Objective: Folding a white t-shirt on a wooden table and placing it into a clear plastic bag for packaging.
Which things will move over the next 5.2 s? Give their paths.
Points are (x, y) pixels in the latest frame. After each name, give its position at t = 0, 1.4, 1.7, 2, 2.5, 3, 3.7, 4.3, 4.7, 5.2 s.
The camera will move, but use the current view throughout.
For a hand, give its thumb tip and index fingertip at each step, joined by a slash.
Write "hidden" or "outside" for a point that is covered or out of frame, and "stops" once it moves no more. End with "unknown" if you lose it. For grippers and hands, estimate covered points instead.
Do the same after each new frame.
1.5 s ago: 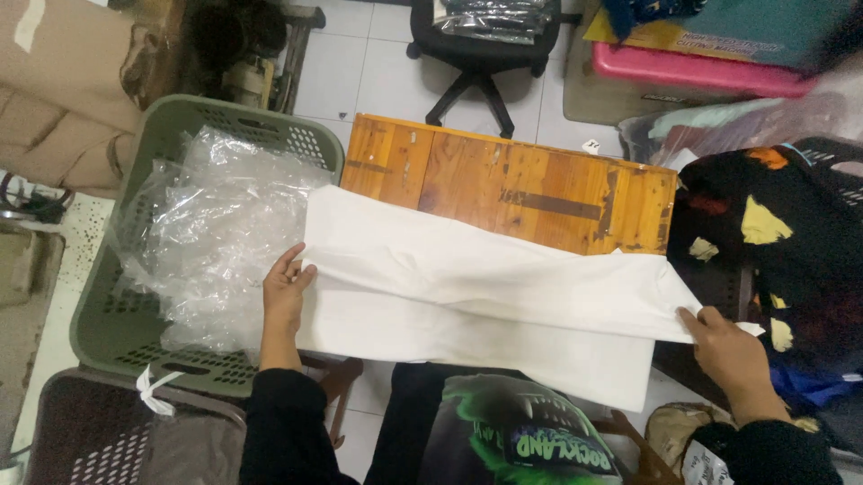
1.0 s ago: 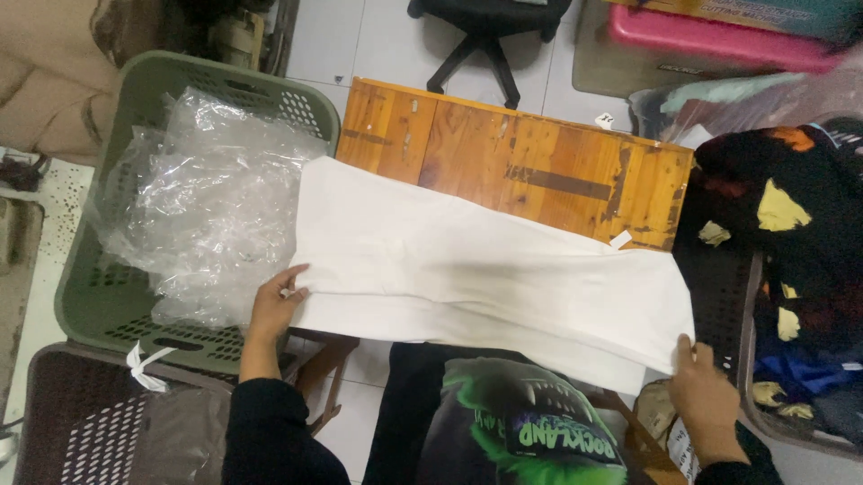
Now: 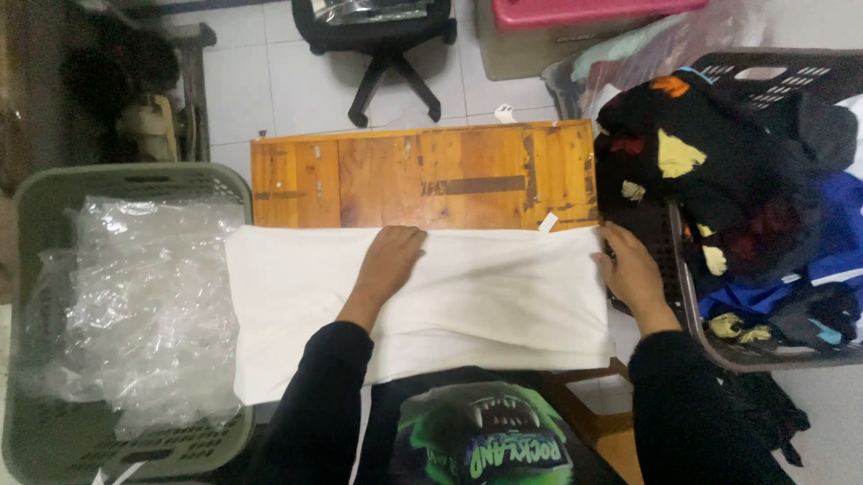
white t-shirt: (421, 304) (429, 285) (444, 288) (440, 287) (441, 281) (432, 285) (446, 262) (424, 286) (434, 282) (433, 275)
left hand: (418, 251)/(422, 239) (459, 246)/(442, 212) (539, 224)/(538, 210) (570, 210)/(565, 198) (584, 205)/(570, 195) (586, 200)/(582, 197) (582, 193)/(582, 164) (580, 202)/(580, 188) (589, 191)/(590, 191) (587, 164)/(573, 150)
right hand: (594, 261)/(596, 234) (598, 256)/(601, 255) (598, 223)/(596, 204) (624, 204)/(608, 209) (633, 189)/(618, 197) (603, 201)/(603, 197) (627, 172)/(636, 148) (600, 192)/(602, 188) (623, 179)/(616, 187) (642, 149)/(627, 152)

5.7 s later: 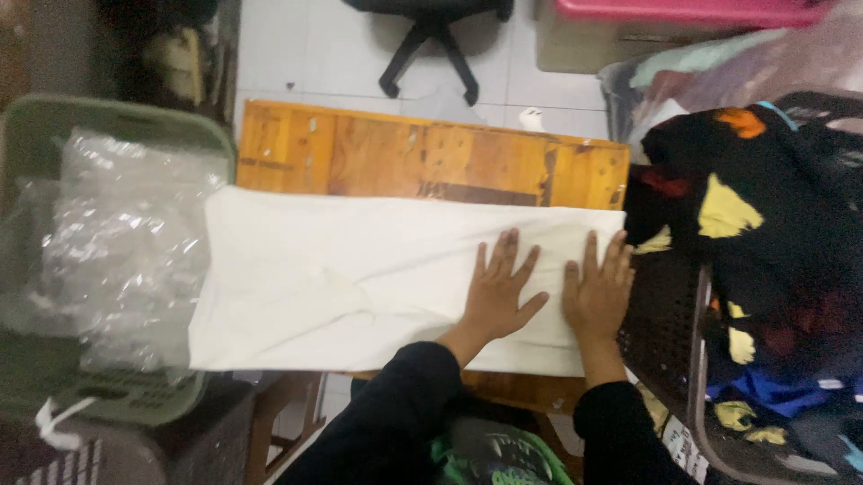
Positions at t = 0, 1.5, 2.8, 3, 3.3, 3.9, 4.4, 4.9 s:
white t-shirt: (409, 286) (380, 256) (359, 268) (380, 268) (387, 271) (403, 237) (429, 254) (413, 256)
left hand: (545, 293)/(536, 250) (283, 286)/(267, 261) (265, 240)/(256, 210) (296, 281)/(285, 242) (300, 284)/(289, 240) (352, 257)/(347, 217) (338, 237)/(331, 193) (380, 300)/(378, 255)
right hand: (571, 265)/(592, 233) (345, 280)/(367, 238) (331, 285)/(346, 256) (330, 295)/(352, 258) (409, 328)/(427, 294) (612, 360)/(598, 377) (591, 413)/(628, 409) (590, 439)/(595, 437)

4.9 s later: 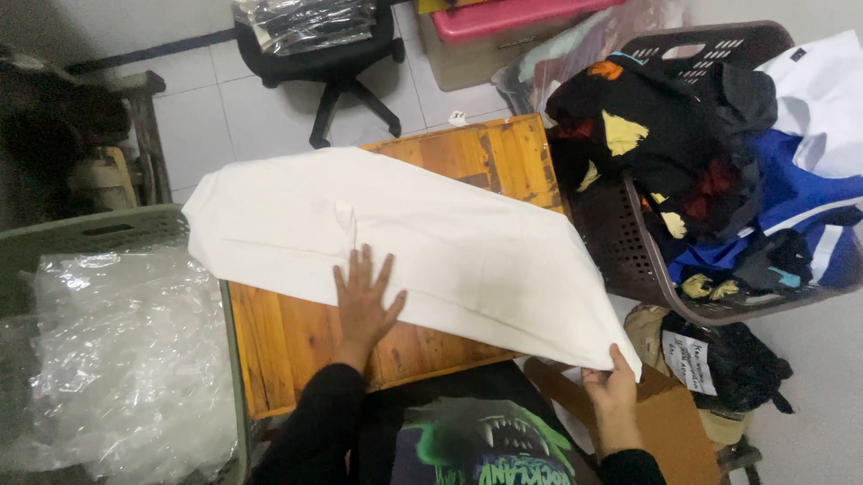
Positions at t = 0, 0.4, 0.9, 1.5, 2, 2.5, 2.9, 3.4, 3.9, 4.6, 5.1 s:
white t-shirt: (411, 249) (401, 248) (394, 245) (413, 249) (437, 276) (410, 276) (398, 265) (388, 265) (371, 263) (425, 285) (417, 276)
left hand: (401, 289)/(386, 251) (393, 290)/(384, 255) (422, 313)/(421, 278) (541, 352)/(558, 341) (593, 384)/(567, 392) (485, 365)/(481, 345) (434, 339)/(444, 347) (414, 331)/(417, 338) (403, 316)/(372, 301) (488, 343)/(461, 320) (459, 321)/(446, 320)
right hand: (610, 345)/(613, 345) (600, 340)/(603, 336) (573, 334)/(592, 338) (591, 285)/(599, 283) (644, 307)/(632, 304) (582, 264)/(554, 257) (496, 229)/(491, 223) (468, 219)/(472, 212) (431, 263)/(425, 230) (513, 268)/(497, 244) (470, 216)/(470, 205)

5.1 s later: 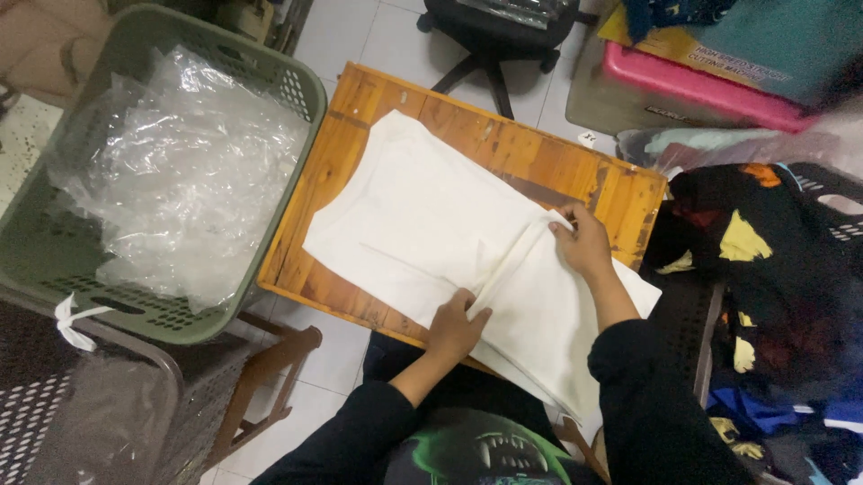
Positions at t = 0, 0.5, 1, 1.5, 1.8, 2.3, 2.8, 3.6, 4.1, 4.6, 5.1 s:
white t-shirt: (472, 249) (481, 253) (491, 270) (488, 272) (472, 249) (462, 246) (456, 250) (469, 242) (466, 249) (466, 240) (441, 237)
left hand: (489, 309)/(474, 303) (502, 310)/(495, 273) (519, 311)/(525, 275) (536, 267)/(565, 253) (446, 213)/(434, 206) (402, 263)/(405, 225) (444, 219)/(448, 183) (427, 264)/(424, 221) (403, 279)/(404, 238) (407, 270)/(408, 247) (377, 196)/(418, 222)
right hand: (551, 227)/(556, 217) (623, 338)/(647, 335) (636, 364)/(640, 374) (560, 302)/(571, 294) (431, 269)/(449, 253) (469, 298)/(497, 278) (505, 237)/(541, 226) (500, 277)/(534, 263) (505, 293)/(545, 290) (511, 251)/(520, 239) (437, 327)/(408, 285)

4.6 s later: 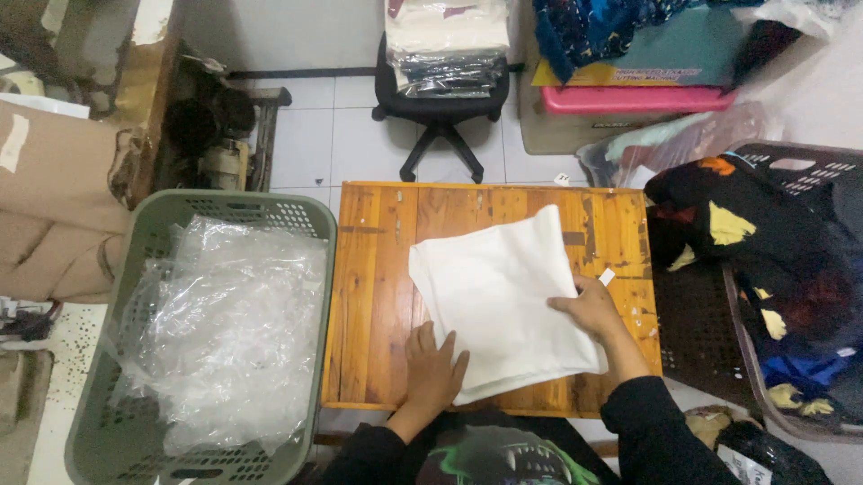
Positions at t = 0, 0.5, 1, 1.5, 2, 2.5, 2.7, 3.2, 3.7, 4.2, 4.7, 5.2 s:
white t-shirt: (506, 306) (485, 311) (471, 322) (470, 317) (470, 315) (473, 320) (473, 321) (473, 322) (484, 325) (496, 318) stops
left hand: (464, 349)/(456, 327) (421, 297)/(457, 303) (417, 362)/(406, 355) (449, 382)/(450, 349) (457, 356)/(450, 321) (395, 265)/(385, 265) (406, 260)/(395, 259) (419, 353)/(401, 345) (413, 393)/(414, 388) (434, 399)/(426, 407) (374, 405)/(373, 413) (147, 384)/(144, 372)
right hand: (549, 304)/(551, 290) (513, 393)/(473, 364) (521, 351)/(542, 346) (483, 368)/(485, 334) (468, 345)/(476, 311) (535, 266)/(546, 261) (530, 261)/(539, 259) (530, 330)/(549, 334) (534, 377)/(544, 372) (491, 381)/(495, 342) (492, 383)/(497, 348) (383, 358)/(383, 336)

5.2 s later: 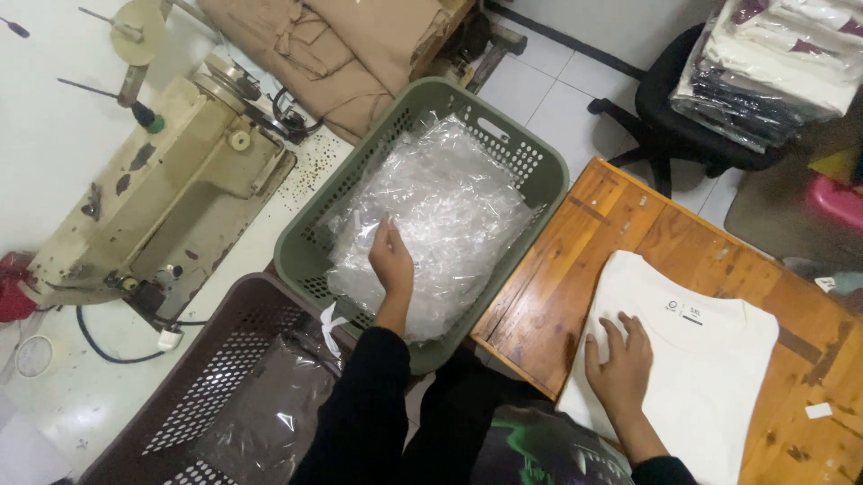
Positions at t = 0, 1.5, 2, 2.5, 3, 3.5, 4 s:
clear plastic bag: hidden (292, 261) (245, 321) (261, 140) (317, 146) stops
left hand: (394, 231)/(388, 220) (207, 276)/(226, 278) (303, 327)/(289, 312) (301, 208)/(304, 190) (319, 209)/(323, 202) (362, 220)/(361, 212) (401, 197)/(407, 207)
right hand: (591, 339)/(601, 320) (472, 304)/(476, 279) (466, 290)/(465, 267) (468, 289)/(473, 282) (473, 272)/(470, 261) (476, 270)/(473, 259) (500, 235)/(523, 224)

